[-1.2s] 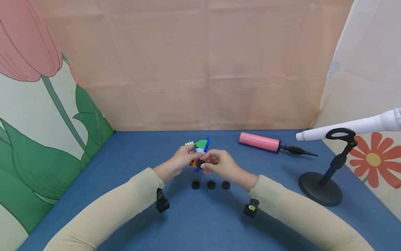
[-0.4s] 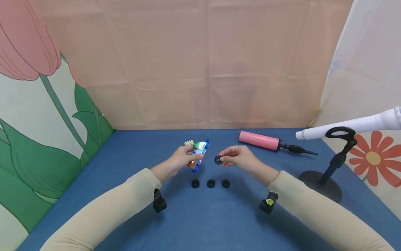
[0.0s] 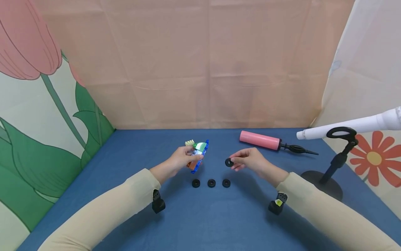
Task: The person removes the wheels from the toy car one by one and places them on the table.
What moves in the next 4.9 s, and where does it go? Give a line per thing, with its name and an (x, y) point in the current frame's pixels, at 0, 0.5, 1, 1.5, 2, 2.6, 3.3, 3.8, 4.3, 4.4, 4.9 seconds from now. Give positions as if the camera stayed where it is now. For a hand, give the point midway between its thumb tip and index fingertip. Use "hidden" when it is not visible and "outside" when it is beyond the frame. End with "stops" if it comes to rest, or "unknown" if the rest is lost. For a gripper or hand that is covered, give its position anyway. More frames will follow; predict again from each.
colorful building-block toy car: (198, 156) (197, 157) (197, 157) (198, 157) (198, 157) (206, 154) (207, 154) (206, 150) (212, 145) (212, 146) (207, 151)
black toy wheel: (229, 162) (238, 171) (243, 181) stops
left hand: (196, 152) (196, 153) (196, 153) (197, 154) (198, 154) (206, 154) (208, 156) (206, 148) (199, 141) (199, 142) (195, 148)
right hand: (228, 159) (236, 168) (240, 177) (240, 178) (236, 167) (221, 145) (211, 147) (212, 146) (218, 141) (218, 143) (213, 147)

